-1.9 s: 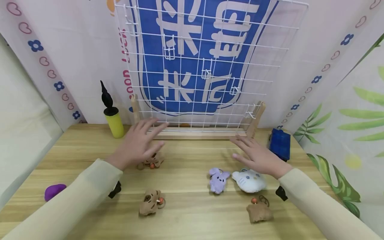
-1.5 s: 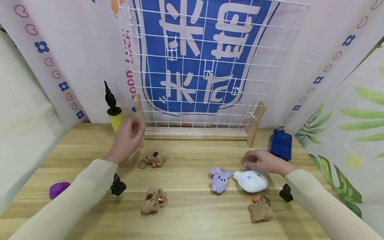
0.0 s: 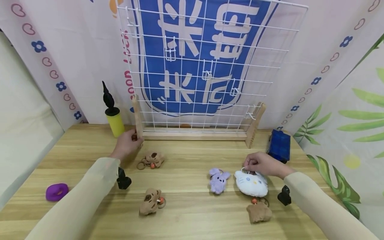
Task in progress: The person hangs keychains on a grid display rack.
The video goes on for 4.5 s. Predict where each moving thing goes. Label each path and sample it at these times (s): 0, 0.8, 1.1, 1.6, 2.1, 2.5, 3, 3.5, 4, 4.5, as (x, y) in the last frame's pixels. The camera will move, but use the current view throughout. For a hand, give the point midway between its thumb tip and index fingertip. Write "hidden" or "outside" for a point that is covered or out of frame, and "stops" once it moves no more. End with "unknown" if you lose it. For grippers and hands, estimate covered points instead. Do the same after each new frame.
white plush cat keychain: (252, 184) (250, 183) (248, 182) (232, 159) (213, 143) (178, 124) (148, 86) (132, 61) (132, 61) (136, 65)
right hand: (239, 168) (240, 159) (241, 156) (238, 143) (213, 120) (180, 96) (148, 49) (133, 22) (130, 25) (135, 30)

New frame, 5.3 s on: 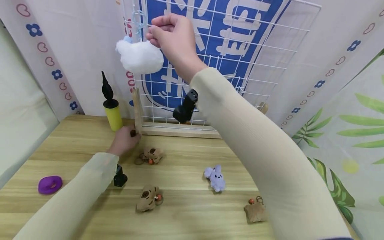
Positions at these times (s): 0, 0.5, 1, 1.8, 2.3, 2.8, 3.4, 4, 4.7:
brown plush capybara keychain: (147, 199) (147, 199) (147, 199) (147, 198) (146, 198) (149, 199) (153, 199) (161, 196) (171, 172)
right hand: (146, 28) (151, 98) (161, 177) (154, 198) (153, 200) (157, 197) (161, 191) (165, 181) (173, 158)

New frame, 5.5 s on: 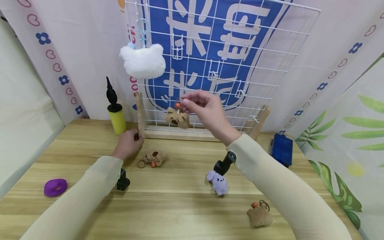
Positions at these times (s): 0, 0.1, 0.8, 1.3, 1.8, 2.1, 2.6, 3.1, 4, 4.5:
brown plush capybara keychain: (178, 118) (176, 111) (173, 74) (174, 71) (173, 74) (173, 74) (176, 80) stops
right hand: (178, 101) (177, 93) (177, 55) (177, 52) (176, 56) (177, 58) (179, 72) (170, 108) (139, 157) (137, 164)

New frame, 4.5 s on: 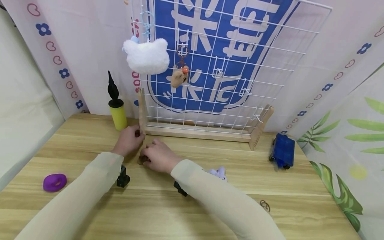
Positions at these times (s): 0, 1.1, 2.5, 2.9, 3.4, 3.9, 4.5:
brown plush capybara keychain: hidden (158, 171) (201, 126) (210, 104) (214, 94) stops
right hand: (138, 161) (145, 156) (204, 109) (217, 84) (220, 75) (217, 75) (215, 78)

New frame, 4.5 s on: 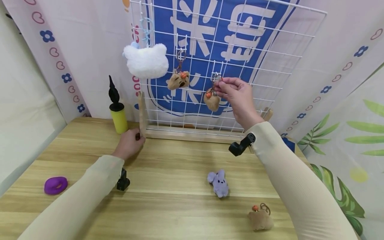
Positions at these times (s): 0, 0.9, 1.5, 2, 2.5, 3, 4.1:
purple plush rabbit keychain: (220, 184) (220, 184) (220, 184) (218, 187) (222, 196) (224, 198) (232, 196)
right hand: (214, 82) (214, 112) (209, 160) (209, 171) (207, 180) (208, 191) (211, 191)

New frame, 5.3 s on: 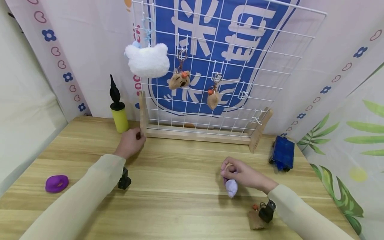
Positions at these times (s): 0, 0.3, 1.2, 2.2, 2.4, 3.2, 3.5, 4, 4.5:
purple plush rabbit keychain: (232, 187) (234, 190) (236, 141) (252, 125) (248, 122) (244, 111) (239, 113) (238, 109) (238, 110)
right hand: (217, 172) (216, 172) (233, 126) (244, 94) (250, 85) (251, 76) (250, 79) (249, 83) (253, 86)

